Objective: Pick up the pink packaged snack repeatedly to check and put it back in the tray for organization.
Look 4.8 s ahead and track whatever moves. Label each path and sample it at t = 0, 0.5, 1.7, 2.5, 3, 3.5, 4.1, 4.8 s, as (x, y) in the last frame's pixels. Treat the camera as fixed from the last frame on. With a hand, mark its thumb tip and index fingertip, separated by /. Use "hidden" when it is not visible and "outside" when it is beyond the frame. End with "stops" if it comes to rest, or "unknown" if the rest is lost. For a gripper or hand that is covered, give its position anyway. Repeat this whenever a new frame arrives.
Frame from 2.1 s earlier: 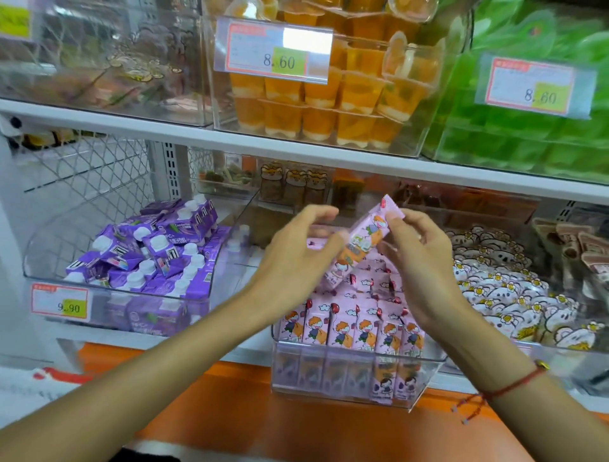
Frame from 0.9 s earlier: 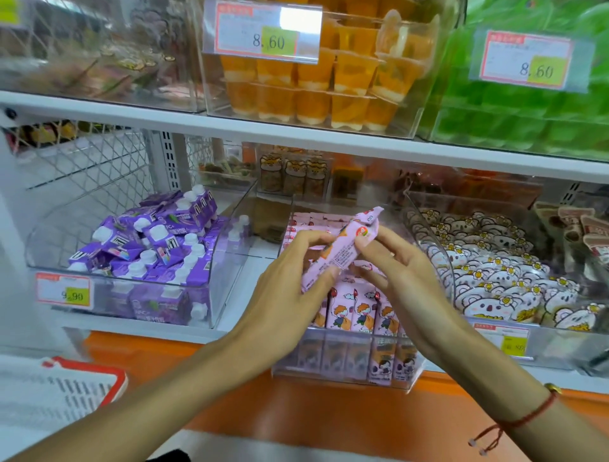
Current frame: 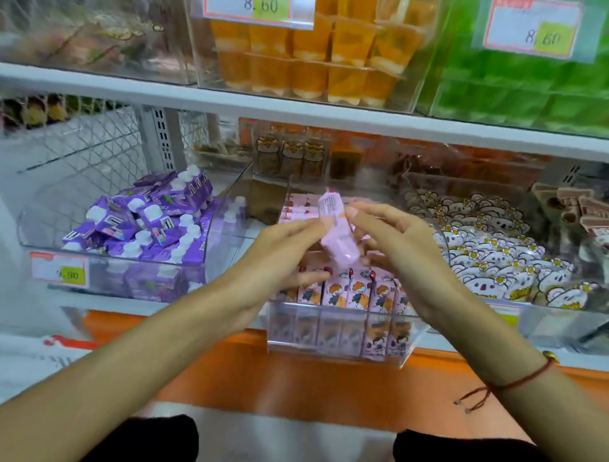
pink cartoon snack packet: (338, 231) (349, 218) (282, 203) hidden hidden hidden hidden hidden
pink cartoon snack packet: hidden hidden hidden hidden (320, 200) (342, 215) (337, 214) (336, 236)
left hand: (336, 218)/(349, 225) (342, 243)/(347, 204) (285, 203)/(273, 180) (288, 228)/(295, 211) (313, 220)/(314, 188) (344, 237)/(343, 205) (337, 242)/(333, 197) (335, 226)/(336, 221)
right hand: (347, 212)/(341, 210) (347, 242)/(344, 203) (303, 247)/(296, 239) (296, 238)/(295, 238) (349, 169)/(349, 166) (344, 204)/(331, 205) (345, 206)/(338, 194) (345, 219)/(334, 217)

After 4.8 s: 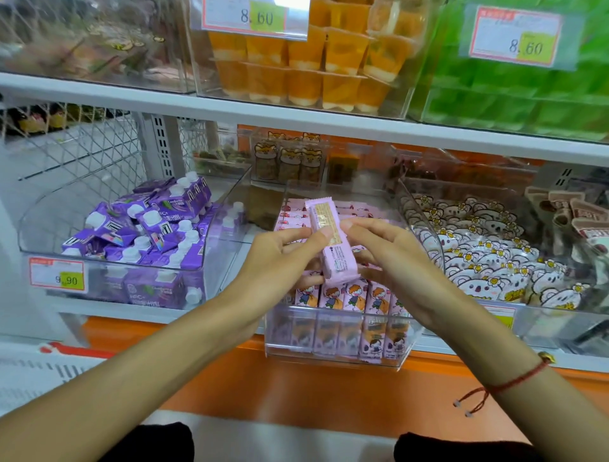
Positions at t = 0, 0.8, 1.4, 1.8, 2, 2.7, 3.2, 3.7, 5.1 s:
pink cartoon snack packet: (331, 240) (312, 190) (317, 197) (290, 193) (269, 200) (298, 228) hidden hidden hidden
left hand: (330, 230)/(332, 225) (316, 208)/(303, 187) (306, 195)/(291, 170) (287, 203)/(267, 167) (267, 203)/(259, 178) (300, 231)/(301, 203) (307, 267)/(309, 233) (302, 262)/(297, 257) (328, 233)/(336, 218)
right hand: (340, 223)/(329, 222) (334, 232)/(339, 192) (355, 202)/(349, 195) (333, 192)/(324, 198) (318, 217)/(317, 211) (285, 283)/(292, 259) (305, 273)/(309, 243) (313, 276)/(312, 259) (351, 212)/(334, 205)

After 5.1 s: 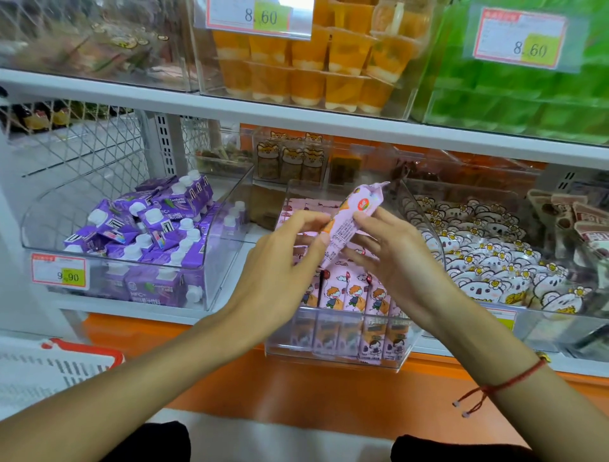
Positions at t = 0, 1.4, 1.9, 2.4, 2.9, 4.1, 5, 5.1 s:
pink cartoon snack packet: (346, 223) (305, 197) (316, 209) (295, 246) hidden hidden hidden hidden
pink cartoon snack packet: hidden hidden hidden hidden hidden (312, 201) (357, 239) (353, 234)
left hand: (329, 233)/(337, 218) (316, 224)/(302, 193) (303, 206)/(298, 174) (306, 236)/(300, 207) (283, 241)/(274, 212) (283, 227)/(284, 214) (363, 266)/(358, 228) (362, 255)/(352, 226)
right hand: (352, 212)/(335, 205) (310, 253)/(330, 196) (353, 214)/(340, 211) (309, 278)/(314, 246) (287, 278)/(284, 250) (315, 193)/(313, 196) (390, 209)/(390, 212) (387, 203)/(386, 207)

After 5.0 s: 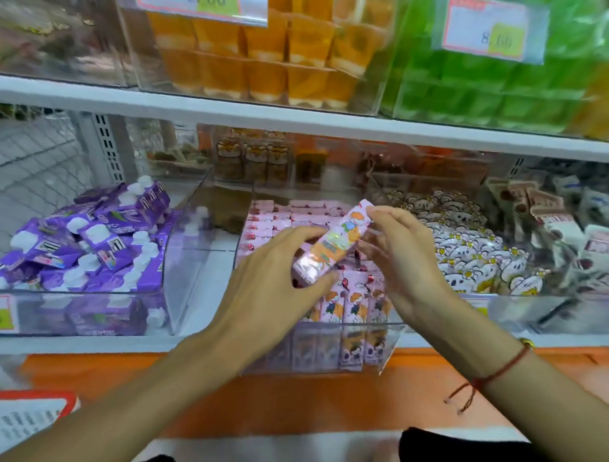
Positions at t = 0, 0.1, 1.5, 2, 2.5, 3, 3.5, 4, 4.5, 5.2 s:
pink cartoon snack packet: (333, 243) (328, 237) (320, 225) (295, 196) (299, 218) (264, 175) (273, 192) (285, 182) hidden hidden
left hand: (342, 272)/(333, 231) (340, 261)/(327, 230) (317, 251)/(316, 219) (314, 221)/(288, 201) (294, 216)/(286, 186) (260, 185)/(250, 157) (276, 197)/(279, 178) (286, 178)/(290, 162) (277, 200)/(289, 199) (287, 189)/(283, 191)
right hand: (364, 209)/(365, 211) (361, 202)/(360, 205) (319, 230)/(316, 202) (309, 243)/(314, 203) (327, 216)/(316, 211) (303, 267)/(303, 238) (301, 264)/(297, 239) (303, 222)/(295, 210) (291, 212)/(289, 209) (312, 290)/(299, 249)

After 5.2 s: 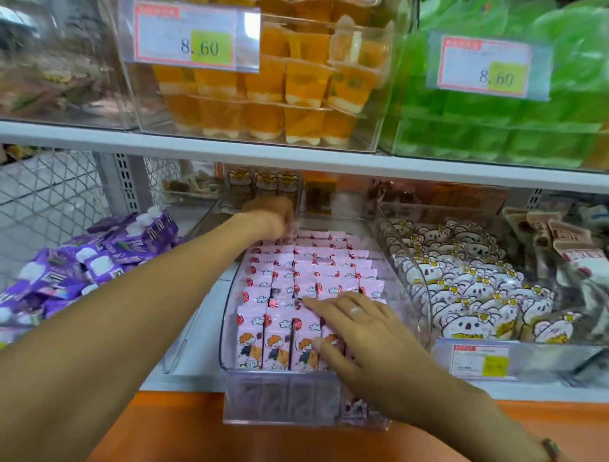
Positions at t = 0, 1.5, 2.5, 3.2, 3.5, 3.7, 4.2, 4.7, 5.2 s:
pink cartoon snack packet: hidden (314, 272) (317, 266) (300, 248) (299, 243) (288, 237) (247, 208) (281, 217) (293, 224)
left hand: (292, 221)/(288, 222) (308, 287)/(308, 265) (312, 297)/(310, 261) (311, 264)/(277, 199) (286, 246)/(274, 210) (279, 241)/(269, 218) (247, 212)/(234, 191) (282, 221)/(281, 189) (291, 232)/(296, 209)
right hand: (310, 334)/(298, 288) (330, 260)/(315, 254) (317, 282)/(313, 247) (312, 282)/(311, 252) (326, 266)/(330, 237) (320, 242)/(316, 232) (289, 240)/(284, 240) (288, 250)/(285, 241) (296, 277)/(292, 259)

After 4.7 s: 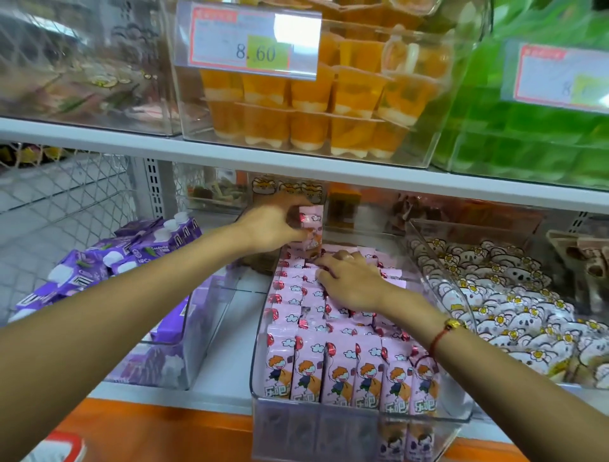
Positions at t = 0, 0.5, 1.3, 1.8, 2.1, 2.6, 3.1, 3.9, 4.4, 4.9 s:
pink cartoon snack packet: (311, 231) (322, 238) hidden hidden hidden hidden hidden hidden hidden hidden
pink cartoon snack packet: hidden hidden hidden (309, 238) (328, 288) (347, 289) (353, 288) (361, 291) (353, 273) (345, 250)
left hand: (313, 235)/(312, 201) (321, 246)/(326, 222) (320, 255)/(319, 250) (297, 214)/(297, 212) (315, 243)/(318, 242) (349, 327)/(358, 262) (360, 315)/(349, 274) (363, 282)/(361, 274) (349, 299)/(355, 253) (343, 269)/(305, 196)
right hand: (316, 266)/(312, 255) (329, 297)/(323, 276) (339, 334)/(327, 296) (336, 321)/(326, 296) (338, 286)/(338, 256) (351, 275)/(341, 279) (362, 278)/(366, 264) (364, 273)/(357, 272) (352, 297)/(354, 253) (371, 276)/(362, 257)

